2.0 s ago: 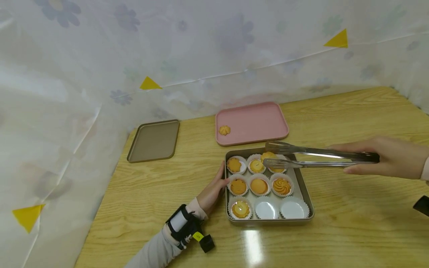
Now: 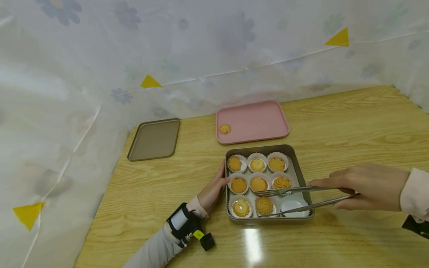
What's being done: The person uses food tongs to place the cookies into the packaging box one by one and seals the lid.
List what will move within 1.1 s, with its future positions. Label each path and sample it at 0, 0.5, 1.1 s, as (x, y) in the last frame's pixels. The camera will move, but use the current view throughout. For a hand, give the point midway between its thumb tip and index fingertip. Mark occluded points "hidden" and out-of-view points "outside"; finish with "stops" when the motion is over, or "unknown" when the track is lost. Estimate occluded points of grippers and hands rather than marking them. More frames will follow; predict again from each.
metal food tongs: (311, 198) (311, 197) (303, 171)
right hand: (324, 198) (324, 198) (321, 170)

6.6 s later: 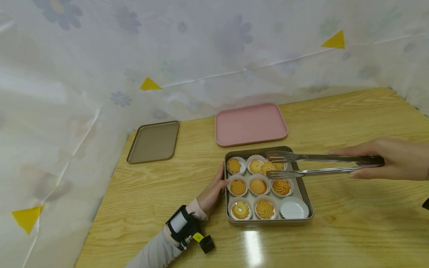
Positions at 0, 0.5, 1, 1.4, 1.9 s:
metal food tongs: (324, 164) (337, 183) (343, 194) (341, 192) (332, 193)
flower-shaped cookie: (269, 167) (281, 189) (290, 204) (292, 205) (288, 207)
right hand: (341, 164) (355, 178) (361, 189) (358, 186) (350, 189)

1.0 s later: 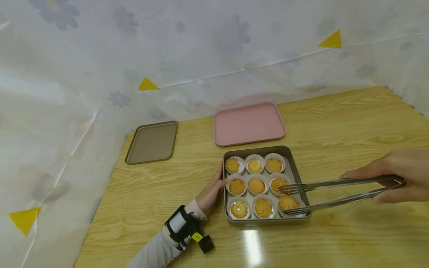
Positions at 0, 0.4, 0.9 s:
metal food tongs: (340, 192) (338, 190) (330, 191)
right hand: (358, 187) (355, 184) (347, 187)

